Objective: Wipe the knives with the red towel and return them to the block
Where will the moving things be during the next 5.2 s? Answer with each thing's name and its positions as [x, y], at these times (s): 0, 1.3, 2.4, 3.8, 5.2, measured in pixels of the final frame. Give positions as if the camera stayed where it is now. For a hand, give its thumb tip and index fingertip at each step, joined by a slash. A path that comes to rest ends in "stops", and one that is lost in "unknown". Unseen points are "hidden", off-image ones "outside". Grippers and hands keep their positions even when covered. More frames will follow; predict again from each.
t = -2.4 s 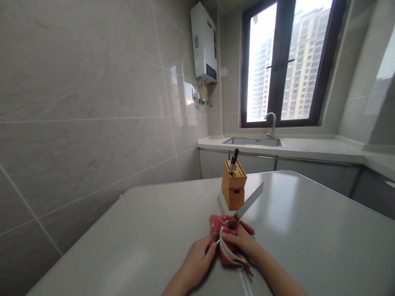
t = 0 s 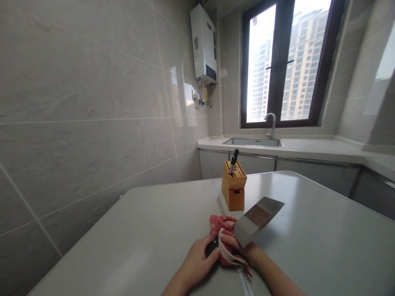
steel cleaver with black handle: [249, 228] [250, 228] [241, 219] [233, 205] [235, 206]
left hand: [222, 249]/[224, 235] [219, 242]/[225, 237] [207, 230]/[213, 255] [219, 245]/[224, 239] [218, 242]/[224, 244]

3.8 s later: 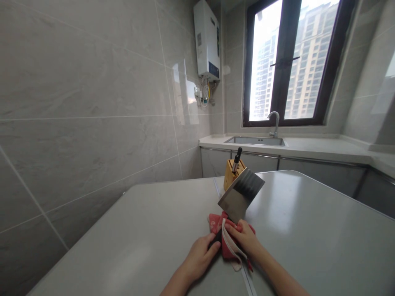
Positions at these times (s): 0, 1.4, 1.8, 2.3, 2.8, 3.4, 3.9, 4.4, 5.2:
left hand: [222, 242]/[226, 236] [220, 239]/[226, 241] [220, 239]/[226, 241] [220, 241]/[223, 248] [220, 241]/[221, 250] [221, 241]/[222, 251] [222, 242]/[223, 252] [222, 243]/[223, 247] [224, 247]/[226, 245]
right hand: [225, 225]/[232, 229] [220, 238]/[221, 224] [220, 236]/[223, 225] [224, 227]/[229, 223] [228, 219]/[235, 225] [230, 219]/[237, 224] [231, 216]/[235, 225] [230, 217]/[231, 225] [227, 219]/[229, 224]

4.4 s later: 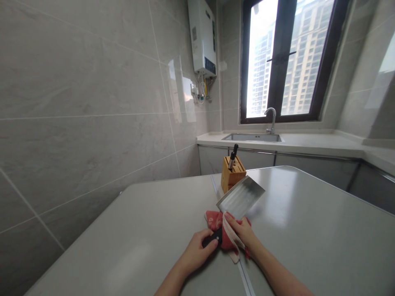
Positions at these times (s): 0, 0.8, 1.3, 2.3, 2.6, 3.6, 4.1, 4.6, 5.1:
right hand: [226, 214]/[227, 221] [224, 216]/[226, 220] [224, 217]/[225, 217] [226, 225]/[226, 223] stops

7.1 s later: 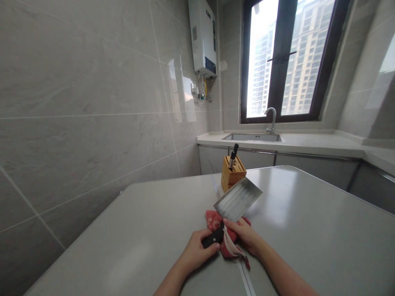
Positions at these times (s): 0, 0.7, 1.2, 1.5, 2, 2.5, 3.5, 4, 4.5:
steel cleaver with black handle: [233, 206] [233, 207] [233, 207] [233, 207] [233, 207] [233, 207] [233, 207] [234, 207] [221, 195]
right hand: [226, 220]/[221, 216] [226, 220]/[221, 216] [226, 220]/[221, 216] [225, 220]/[221, 216] [226, 220]/[221, 216] [225, 220]/[221, 216] [225, 220]/[221, 216] [225, 219]/[221, 216] [222, 228]/[223, 227]

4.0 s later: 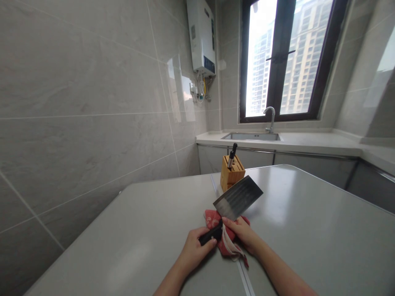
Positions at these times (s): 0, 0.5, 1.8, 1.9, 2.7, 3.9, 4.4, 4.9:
steel cleaver with black handle: [233, 206] [220, 195] [250, 127] [253, 128] [249, 133] hidden [252, 152] [247, 162]
red towel with white trim: [226, 236] [227, 235] [224, 226] [224, 226] [226, 228] [226, 227] stops
left hand: [217, 239]/[215, 242] [209, 231]/[210, 231] [238, 119]/[241, 127] [245, 117]/[244, 125] [253, 122]/[246, 128] unknown
right hand: [225, 219]/[220, 216] [222, 228]/[222, 226] [223, 224]/[224, 224] [224, 224]/[223, 222] [224, 223]/[224, 223] [223, 224]/[223, 224] [222, 224]/[221, 224] [221, 226]/[221, 220]

